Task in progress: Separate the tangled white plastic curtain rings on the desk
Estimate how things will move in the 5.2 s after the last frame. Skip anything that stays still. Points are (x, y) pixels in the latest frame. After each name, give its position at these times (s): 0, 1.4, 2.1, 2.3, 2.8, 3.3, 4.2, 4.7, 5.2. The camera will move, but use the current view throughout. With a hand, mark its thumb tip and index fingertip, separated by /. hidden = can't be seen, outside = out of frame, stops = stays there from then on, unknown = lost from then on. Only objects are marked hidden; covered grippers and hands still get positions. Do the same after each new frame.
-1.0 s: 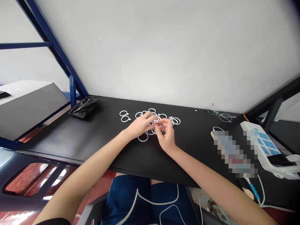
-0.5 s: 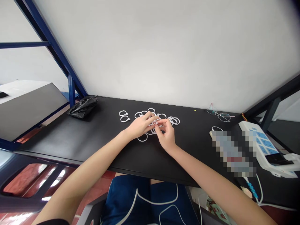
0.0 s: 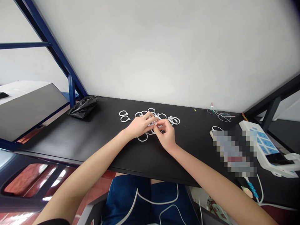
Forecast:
left hand: (156, 125)/(157, 120) (157, 121)/(156, 123) (159, 124)/(155, 122) (158, 123)/(154, 122) (156, 119)/(152, 124) (157, 119)/(154, 125) (155, 117)/(151, 126) stops
right hand: (155, 126)/(157, 125) (157, 124)/(158, 124) (157, 124)/(158, 123) (157, 124)/(157, 124) (157, 124)/(156, 125) (161, 122)/(159, 124) (157, 126)/(159, 134) stops

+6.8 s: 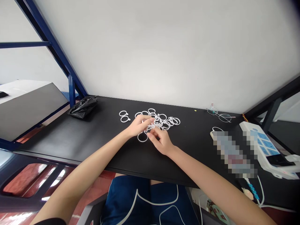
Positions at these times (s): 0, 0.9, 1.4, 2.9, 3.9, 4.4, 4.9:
white plastic curtain ring: (148, 121) (146, 119) hidden (118, 123) stops
white plastic curtain ring: (142, 137) (142, 137) (142, 137) (145, 127) (147, 126) (150, 124) (152, 123)
left hand: (155, 118)/(151, 127) (156, 121)/(147, 120) (132, 115)/(134, 117) (154, 120)/(153, 126) (150, 127)/(148, 129) (152, 127)/(154, 124) (158, 127)/(160, 123)
right hand: (148, 134)/(152, 138) (149, 133)/(151, 138) (148, 133)/(151, 138) (149, 132)/(148, 132) (150, 129)/(150, 126) (154, 127)/(153, 128) (158, 126)/(158, 125)

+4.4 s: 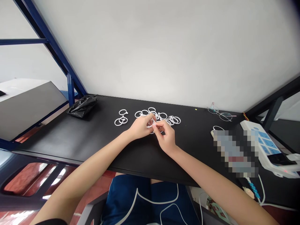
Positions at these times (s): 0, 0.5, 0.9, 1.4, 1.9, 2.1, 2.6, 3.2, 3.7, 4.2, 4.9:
left hand: (153, 126)/(154, 123) (159, 126)/(160, 122) (160, 127)/(154, 124) (158, 120)/(155, 125) (157, 123)/(152, 129) (156, 122)/(151, 128) (155, 121)/(149, 128) (157, 119)/(149, 128) stops
right hand: (154, 126)/(154, 127) (158, 125)/(159, 124) (157, 126)/(156, 125) (154, 127)/(154, 130) (153, 128)/(154, 136) stops

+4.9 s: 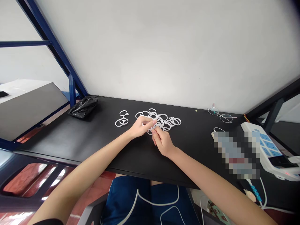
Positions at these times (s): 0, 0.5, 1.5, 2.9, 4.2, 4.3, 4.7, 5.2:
white plastic curtain ring: (149, 124) (149, 124) (150, 124) (120, 116) stops
left hand: (157, 120)/(147, 130) (157, 120)/(151, 130) (158, 122)/(154, 129) (128, 113)/(123, 113) (148, 119)/(148, 120) (148, 117)/(148, 119) (149, 116)/(148, 116) (151, 122)/(150, 122)
right hand: (153, 131)/(155, 138) (153, 131)/(155, 139) (156, 128)/(157, 135) (150, 134)/(148, 134) (153, 133)/(150, 136) (153, 133)/(150, 136) (153, 129)/(155, 131) (152, 128)/(155, 132)

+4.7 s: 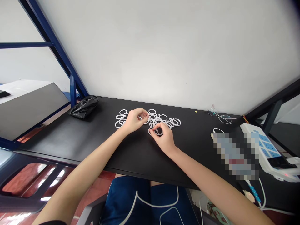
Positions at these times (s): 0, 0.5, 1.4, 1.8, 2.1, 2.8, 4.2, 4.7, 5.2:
white plastic curtain ring: (144, 117) (147, 120) (149, 123) stops
left hand: (148, 117)/(148, 117) (151, 122)/(149, 123) (151, 123)/(156, 123) (154, 121)/(153, 127) (158, 123)/(154, 129) (155, 117)/(152, 127) (153, 120)/(151, 128) stops
right hand: (152, 129)/(155, 131) (152, 128)/(155, 133) (155, 128)/(158, 137) (155, 128)/(158, 139) (156, 128)/(153, 137) (158, 127)/(157, 135) (155, 130)/(155, 137) stops

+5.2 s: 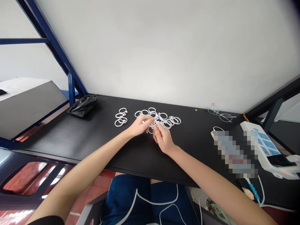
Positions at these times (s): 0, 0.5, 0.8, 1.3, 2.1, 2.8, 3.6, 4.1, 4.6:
white plastic curtain ring: (149, 123) (149, 123) (149, 123) (148, 123) (148, 122) (127, 109) (128, 112) stops
white plastic curtain ring: hidden hidden hidden hidden hidden hidden hidden (140, 114) (155, 115)
left hand: (155, 119)/(151, 127) (155, 119)/(152, 128) (155, 119)/(152, 127) (155, 119)/(151, 128) (154, 117)/(151, 127) (133, 108)/(128, 110) (133, 114)/(129, 110) (138, 115)/(138, 117) (153, 121)/(155, 120)
right hand: (155, 128)/(155, 135) (155, 128)/(155, 135) (155, 128)/(155, 135) (155, 128)/(155, 136) (155, 128)/(153, 133) (155, 130)/(153, 128) (155, 128)/(152, 128) (155, 128)/(152, 128) (157, 123)/(157, 115)

